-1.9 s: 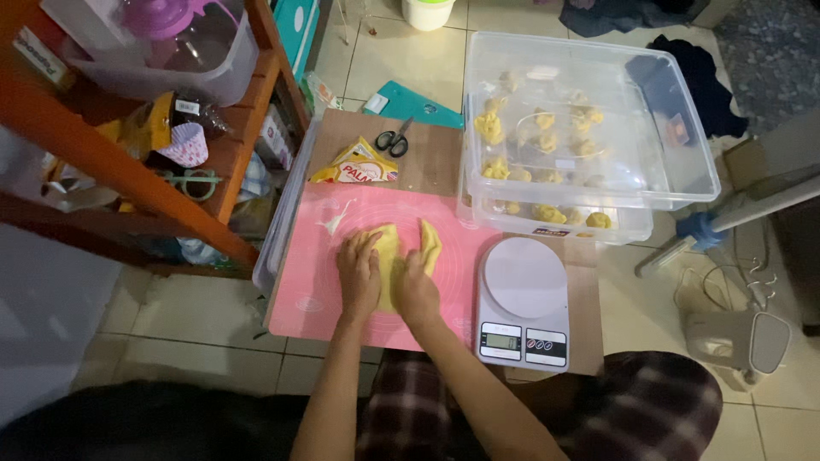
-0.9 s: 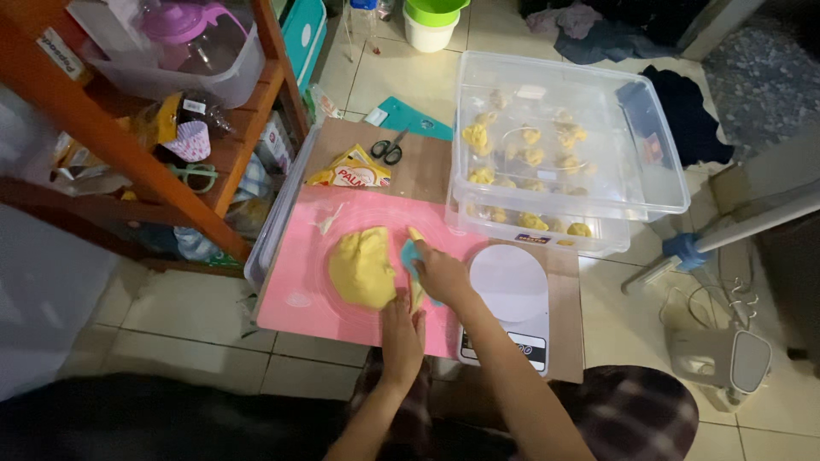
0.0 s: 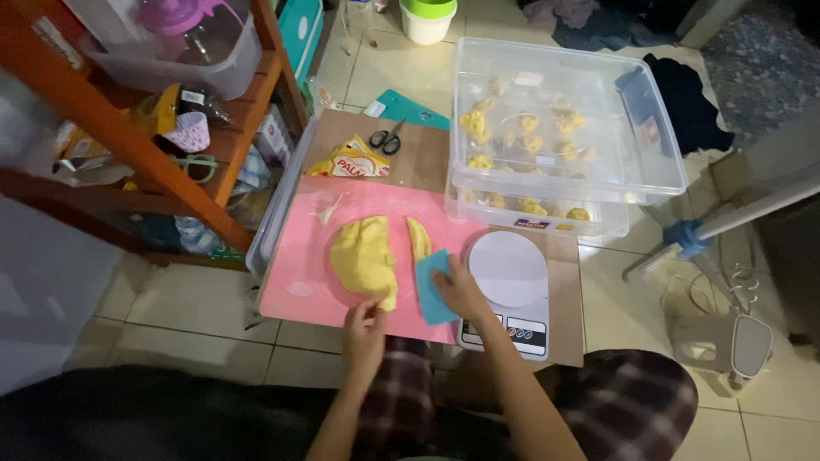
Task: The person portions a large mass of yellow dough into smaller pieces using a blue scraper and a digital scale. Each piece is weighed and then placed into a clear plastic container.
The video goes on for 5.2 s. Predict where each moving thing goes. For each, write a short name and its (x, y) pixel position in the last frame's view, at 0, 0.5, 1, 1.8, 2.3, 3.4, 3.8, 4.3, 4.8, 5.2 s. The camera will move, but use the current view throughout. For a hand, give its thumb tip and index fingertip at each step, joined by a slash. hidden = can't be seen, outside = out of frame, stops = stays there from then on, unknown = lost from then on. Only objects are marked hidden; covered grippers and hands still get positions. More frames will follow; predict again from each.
blue dough scraper: (436, 288) (425, 257) (425, 257) (425, 257) (428, 242) (416, 259) (409, 251) (413, 269) (419, 268) (419, 268)
yellow dough strip: (418, 241) (418, 241) (418, 241) (418, 241) (418, 241) (421, 231) (418, 228) (425, 224) stops
small yellow dough piece: (386, 303) (400, 299) (503, 262) (508, 261) stops
left hand: (380, 309)/(379, 303) (397, 299)/(400, 294) (391, 258)/(392, 242) (417, 247)/(401, 231) (420, 237)/(406, 235) (419, 295)/(423, 277) (420, 291)/(424, 273) (383, 274)/(365, 260) (412, 285)/(410, 281) (418, 294)/(422, 290)
right hand: (435, 274)/(445, 266) (406, 285)/(399, 269) (511, 262)/(510, 260) (503, 251)/(501, 240) (427, 267)/(445, 223) (434, 270)/(433, 263) (426, 267)/(420, 247) (419, 273)/(435, 251) (473, 279)/(490, 255) (523, 283)/(515, 257)

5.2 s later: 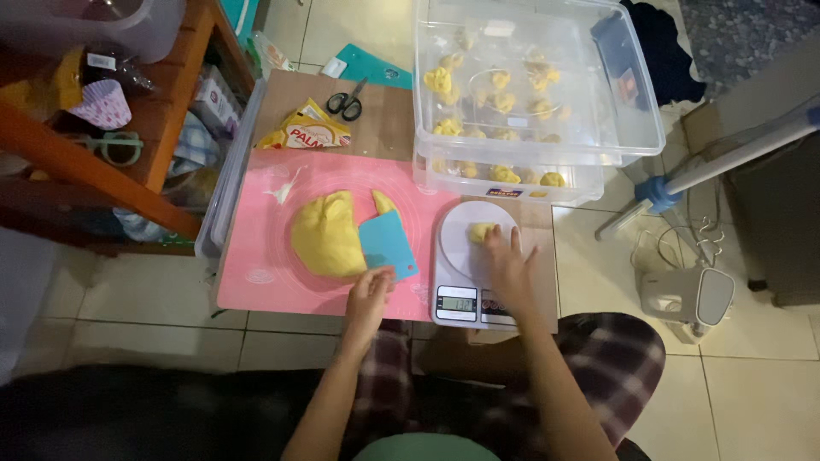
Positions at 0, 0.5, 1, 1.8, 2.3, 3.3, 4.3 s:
blue dough scraper: (387, 246) (387, 246) (387, 246) (421, 217) (410, 212) (394, 249) (394, 249)
small yellow dough piece: (480, 233) (480, 233) (480, 233) (480, 233) (480, 233) (477, 237) (395, 213)
left hand: (388, 274)/(393, 269) (384, 270)/(389, 267) (382, 271)/(387, 268) (384, 274)/(386, 278) (389, 272)/(387, 268) (383, 269)/(389, 267) (390, 226)/(393, 214)
right hand: (496, 256)/(487, 229) (552, 225)/(538, 223) (540, 232)/(526, 230) (437, 234)/(439, 221) (422, 216)/(428, 207) (485, 239)/(488, 233) (404, 220)/(392, 223)

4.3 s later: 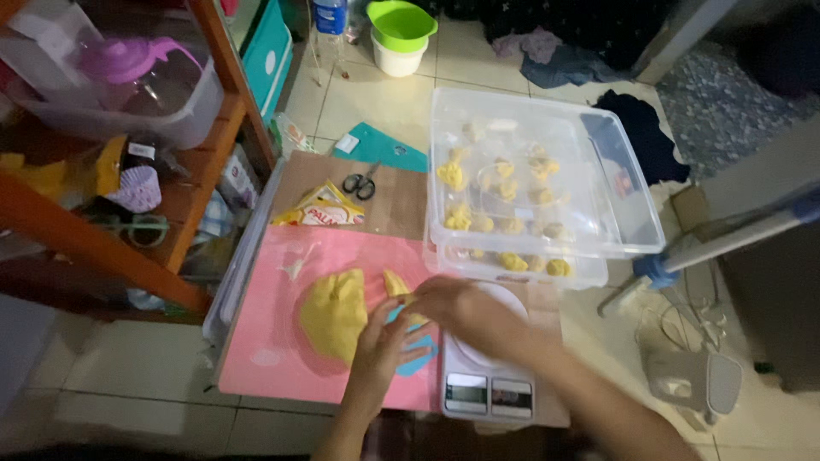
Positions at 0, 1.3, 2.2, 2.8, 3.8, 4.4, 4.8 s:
blue dough scraper: (413, 346) (403, 328) (466, 359) (407, 311) (406, 353) (378, 399) (387, 391)
yellow dough strip: (396, 284) (396, 284) (407, 314) (394, 338) hidden hidden hidden
small yellow dough piece: (413, 311) (452, 137) stops
small yellow dough piece: hidden hidden hidden hidden hidden (438, 309) (485, 313)
left hand: (403, 316)/(405, 300) (377, 311)/(378, 315) (395, 319)/(390, 305) (390, 349)/(390, 337) (366, 346)/(354, 322) (357, 387)/(347, 380) (367, 377)/(368, 393)
right hand: (420, 316)/(407, 317) (406, 335)/(419, 285) (468, 361)/(477, 366) (419, 328)/(416, 323) (407, 358)/(421, 345) (453, 311)/(436, 305) (487, 314)/(493, 311)

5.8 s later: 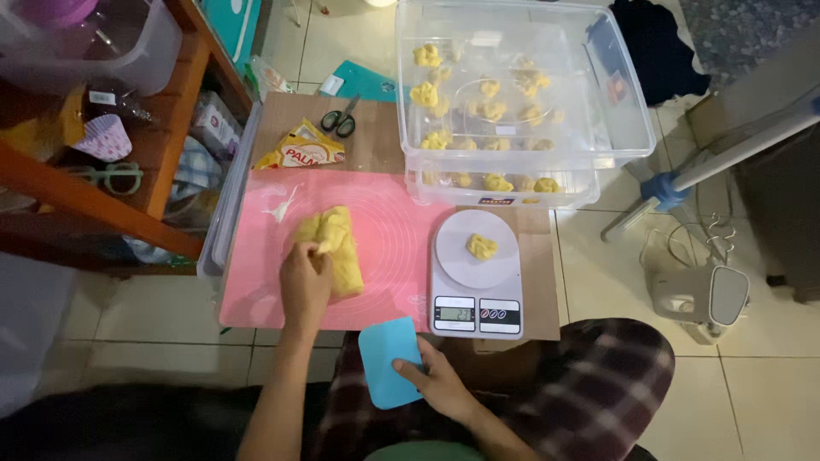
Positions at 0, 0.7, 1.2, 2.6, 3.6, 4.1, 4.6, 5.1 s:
blue dough scraper: (391, 362) (415, 315) (379, 334) (385, 226) (338, 217) (345, 230) stops
yellow dough strip: (327, 243) (386, 275) (386, 275) (401, 270) stops
small yellow dough piece: hidden hidden hidden hidden (394, 236) (423, 233) (474, 246) (474, 246)
left hand: (323, 255)/(318, 251) (361, 285)/(389, 274) (359, 329)/(368, 329) (396, 291)/(395, 267) (403, 293)/(398, 285) (396, 289)/(396, 260) stops
right hand: (396, 361)/(391, 345) (421, 313)/(419, 293) (478, 252)/(486, 246) (400, 233)/(396, 218) (331, 240)/(348, 221) (424, 239)/(418, 228) (482, 263)/(478, 226) (551, 274)/(543, 265)

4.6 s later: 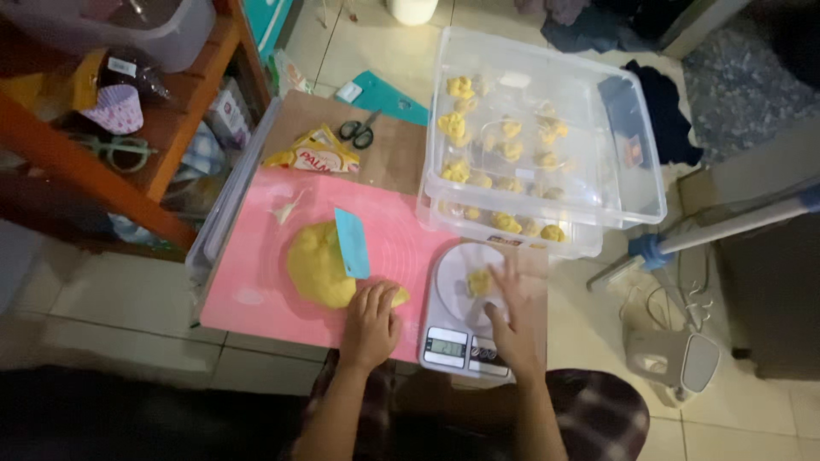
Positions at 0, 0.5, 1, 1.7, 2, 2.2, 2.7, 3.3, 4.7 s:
blue dough scraper: (352, 243) (352, 243) (352, 243) (352, 243) (352, 243) (352, 243) (352, 243) (352, 243) (448, 275)
right hand: (486, 301)/(487, 264) (551, 323)/(545, 314) (538, 322)/(529, 312) (536, 324)/(524, 316) (534, 324)/(524, 316) (533, 323)/(522, 317) (512, 306)/(505, 288) (481, 287)/(475, 276) (460, 285)/(462, 267)

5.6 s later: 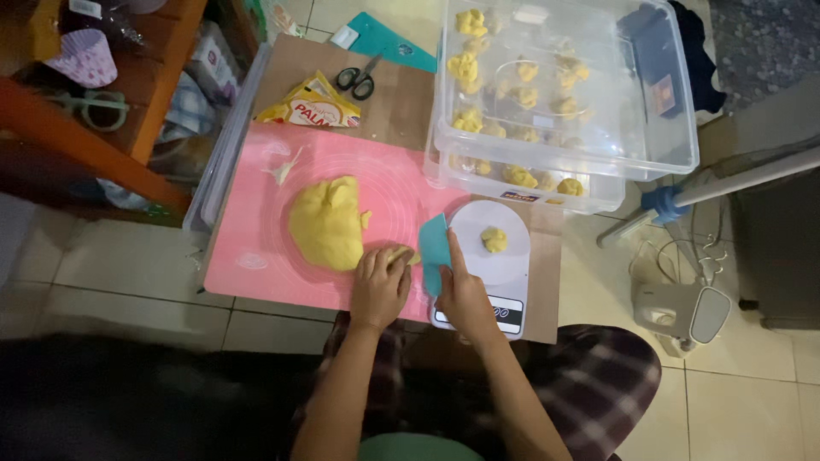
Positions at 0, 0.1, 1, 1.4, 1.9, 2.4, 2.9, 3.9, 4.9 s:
blue dough scraper: (434, 254) (432, 252) (385, 184) (356, 203) (356, 203) (356, 203) (356, 203) (356, 203) (391, 246)
small yellow dough piece: (493, 239) (493, 239) (493, 239) (493, 239) (493, 240) (511, 190) (534, 126) (517, 134) (517, 134)
left hand: (409, 266)/(410, 254) (408, 266)/(411, 253) (405, 272)/(402, 266) (410, 269)/(408, 263) (409, 267)/(413, 250) (410, 268)/(413, 252) (410, 268)/(412, 254) (407, 271)/(402, 244) (382, 273)/(383, 255)
right hand: (443, 273)/(448, 232) (442, 274)/(449, 233) (395, 217)/(398, 176) (409, 226)/(395, 210) (497, 241)/(501, 235) (499, 250)/(491, 240) (544, 136)/(571, 85) (383, 183)/(384, 162) (391, 269)/(397, 245)

